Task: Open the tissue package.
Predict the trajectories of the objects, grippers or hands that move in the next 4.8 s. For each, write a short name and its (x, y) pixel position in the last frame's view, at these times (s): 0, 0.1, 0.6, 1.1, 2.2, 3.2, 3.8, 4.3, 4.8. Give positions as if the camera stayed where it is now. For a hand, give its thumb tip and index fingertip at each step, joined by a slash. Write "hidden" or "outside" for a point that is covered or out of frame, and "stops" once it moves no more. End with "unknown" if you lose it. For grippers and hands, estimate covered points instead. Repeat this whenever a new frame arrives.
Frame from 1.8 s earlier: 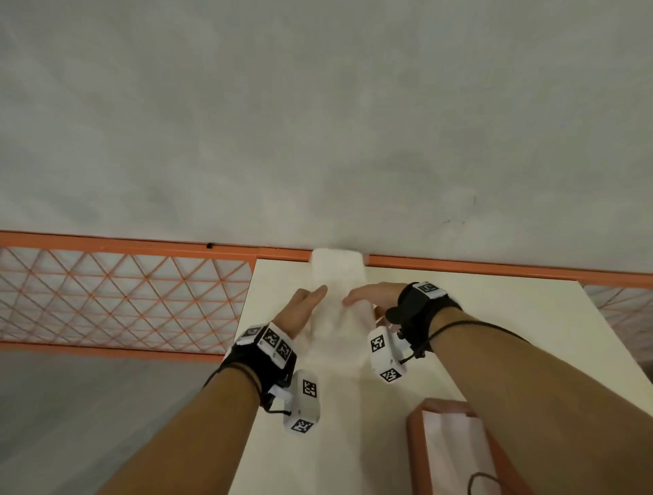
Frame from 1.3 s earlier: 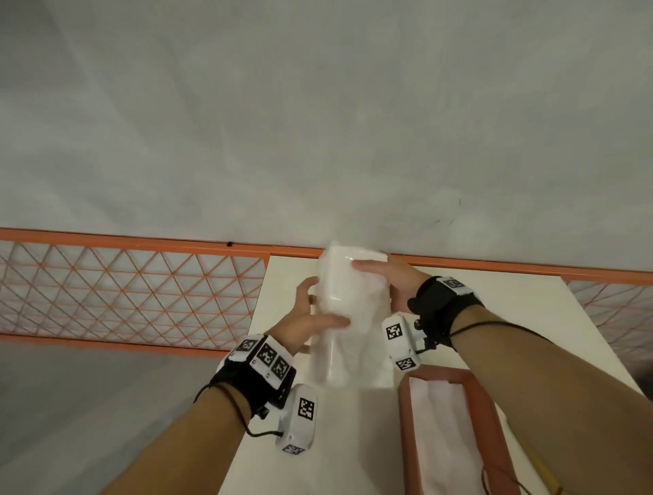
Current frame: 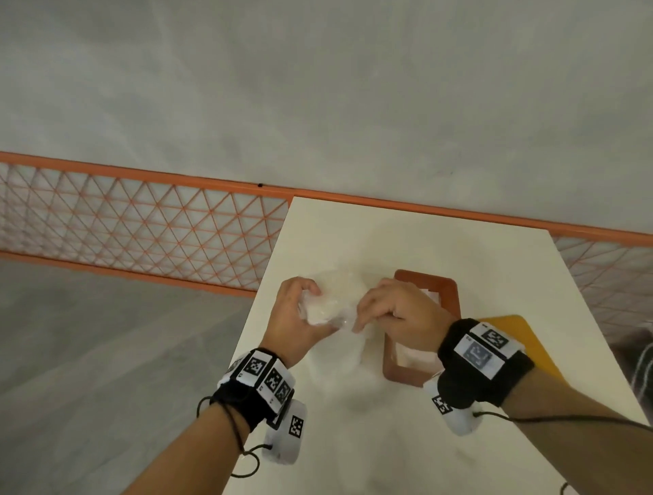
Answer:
clear plastic tissue package: (335, 322) (338, 328) (339, 328) (338, 322) (340, 326) (334, 335) stops
left hand: (342, 324)/(320, 294) (344, 328)/(325, 296) (345, 344)/(323, 299) (343, 342)/(324, 277) (332, 332)/(321, 276) (326, 346)/(323, 286) (330, 345)/(325, 290) (327, 342)/(325, 294) (321, 337)/(319, 289)
right hand: (378, 313)/(350, 327) (367, 296)/(349, 301) (405, 294)/(388, 293) (351, 311)/(347, 303) (389, 286)/(349, 291) (337, 300)/(339, 295) (336, 307)/(334, 294) (331, 302)/(330, 293) (349, 315)/(339, 271)

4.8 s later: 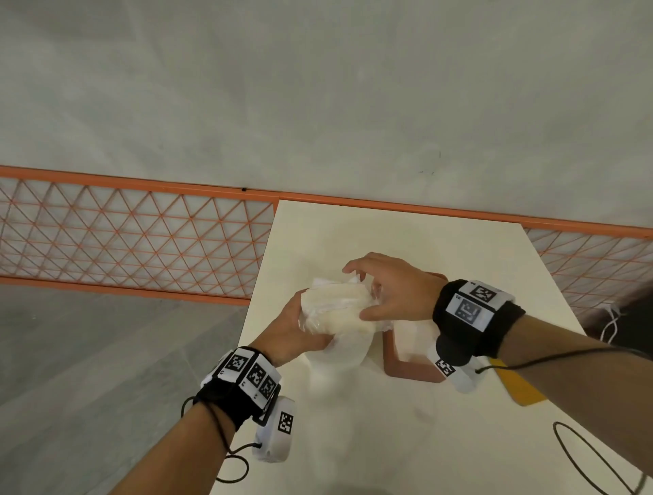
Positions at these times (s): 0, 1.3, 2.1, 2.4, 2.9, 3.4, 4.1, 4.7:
clear plastic tissue package: (340, 333) (339, 339) (338, 346) (334, 348) (336, 348) (336, 347) (339, 348) (320, 336)
stack of white tissues: (337, 296) (337, 291) (338, 285) (334, 271) (338, 252) (335, 253) (335, 222) (420, 93)
left hand: (329, 338)/(322, 291) (331, 308)/(328, 281) (332, 312)/(327, 286) (325, 307)/(321, 287) (329, 310)/(321, 297) (331, 311)/(325, 294) (338, 349)/(320, 292) (317, 330)/(303, 289)
right hand: (357, 314)/(343, 272) (350, 300)/(346, 275) (346, 286)/(343, 262) (348, 297)/(346, 230) (345, 269)/(346, 234) (351, 283)/(349, 246) (348, 254)/(350, 218) (408, 141)/(420, 111)

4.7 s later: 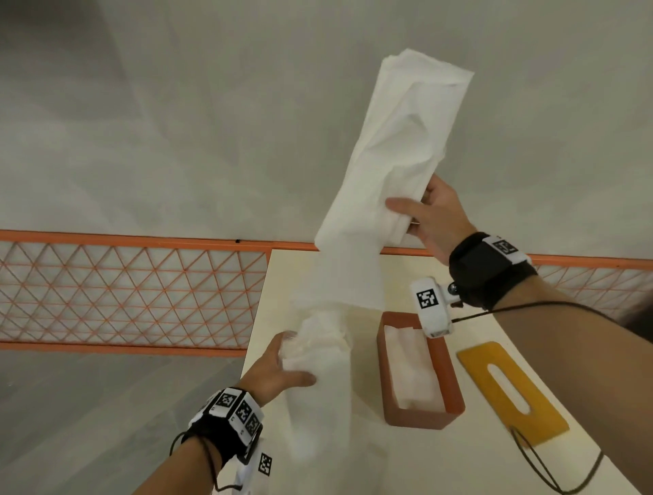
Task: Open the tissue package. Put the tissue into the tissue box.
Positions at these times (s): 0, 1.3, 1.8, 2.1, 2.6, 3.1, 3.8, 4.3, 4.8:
clear plastic tissue package: (318, 388) (369, 427) stops
stack of white tissues: (393, 163) (425, 315) (419, 301) (425, 307) (426, 308) (426, 305) (448, 293) (426, 286) (422, 290)
left hand: (316, 382)/(299, 340) (380, 305)/(379, 300) (356, 262)/(353, 236) (387, 275)/(391, 278) (388, 307)/(414, 287) (410, 303)/(403, 309) (338, 304)/(345, 287) (377, 291)/(381, 300) (386, 275)/(406, 280)
right hand: (387, 203)/(395, 176) (446, 302)/(451, 282) (462, 307)/(445, 296) (466, 306)/(446, 293) (461, 307)/(450, 291) (464, 307)/(448, 286) (466, 304)/(466, 278) (468, 305)/(460, 262) (445, 301)/(456, 268)

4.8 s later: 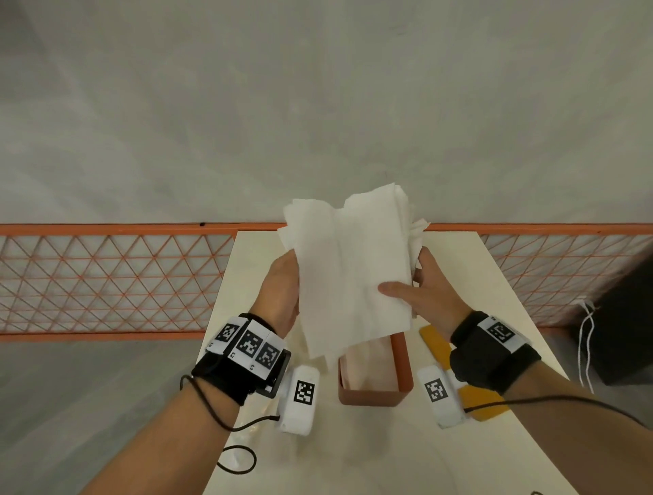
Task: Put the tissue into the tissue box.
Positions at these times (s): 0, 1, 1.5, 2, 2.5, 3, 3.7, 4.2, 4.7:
stack of white tissues: (353, 270) (368, 281) (364, 279) (378, 296) (375, 325) (378, 328) (366, 332) (374, 330) (379, 322)
left hand: (312, 256)/(329, 261) (370, 296)/(375, 276) (321, 270)/(332, 279) (387, 301)/(369, 261) (372, 333)/(356, 273) (373, 325)/(363, 306) (353, 351)/(340, 317) (367, 314)/(348, 292) (382, 305)/(351, 294)
right hand: (378, 281)/(396, 245) (371, 284)/(361, 269) (394, 296)/(387, 265) (384, 319)/(383, 271) (376, 327)/(375, 301) (376, 330)/(383, 309) (371, 333)/(390, 328) (376, 330)/(391, 309) (384, 313)/(378, 306)

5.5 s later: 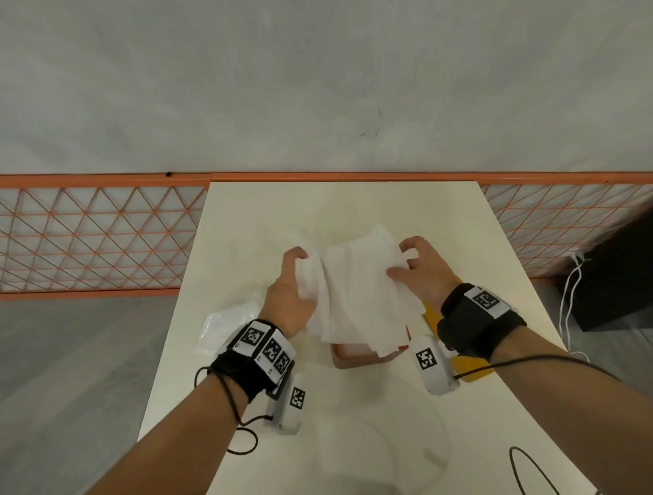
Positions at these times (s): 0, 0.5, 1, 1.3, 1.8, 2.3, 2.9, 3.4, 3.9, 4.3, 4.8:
stack of white tissues: (357, 291) (355, 302) (387, 234) (357, 200) (357, 256) (328, 276) (349, 250) (369, 260) (362, 246) (360, 238) (375, 278)
left hand: (306, 298)/(311, 258) (294, 318)/(316, 298) (288, 269)/(297, 260) (309, 240)/(331, 243) (323, 242)/(329, 229) (330, 275)/(358, 251) (291, 231)/(282, 208) (309, 234)/(328, 248) (315, 241)/(329, 238) (306, 235)/(316, 233) (286, 265)/(312, 263)
right hand: (389, 269)/(396, 251) (396, 277)/(394, 263) (396, 204)/(385, 192) (408, 177)/(406, 147) (387, 253)/(400, 208) (369, 263)/(396, 192) (378, 245)/(371, 224) (403, 224)/(385, 208) (413, 235)/(393, 216) (419, 225)/(398, 209) (422, 236)/(430, 244)

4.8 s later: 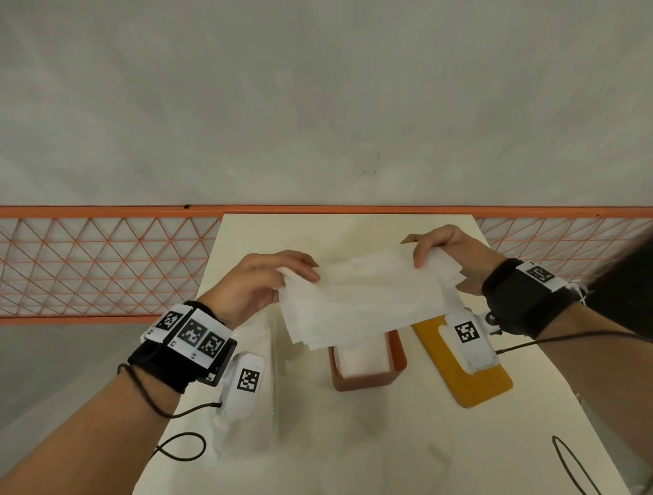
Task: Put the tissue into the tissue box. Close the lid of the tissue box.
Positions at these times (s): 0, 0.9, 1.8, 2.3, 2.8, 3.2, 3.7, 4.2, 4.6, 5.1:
stack of white tissues: (367, 296) (370, 312) (359, 322) (359, 321) (356, 320) (365, 321) stops
yellow slotted tissue box lid: (461, 354) (461, 354) (461, 354) (461, 354) (461, 354) (448, 353) (445, 361) (444, 292) (370, 318) (364, 327)
left hand: (290, 283)/(312, 282) (356, 316)/(350, 298) (355, 354)/(341, 292) (359, 364)/(355, 305) (343, 361)/(356, 308) (367, 368)/(363, 311) (373, 366)/(368, 314) (339, 325)/(338, 307) (345, 304)/(343, 322) (335, 322)/(338, 314)
right hand: (410, 261)/(414, 266) (373, 288)/(372, 260) (361, 345)/(355, 304) (369, 360)/(361, 313) (362, 358)/(360, 338) (428, 324)/(436, 306) (430, 362)/(473, 329) (467, 271)/(465, 272) (395, 297)/(397, 291) (387, 312)/(397, 305)

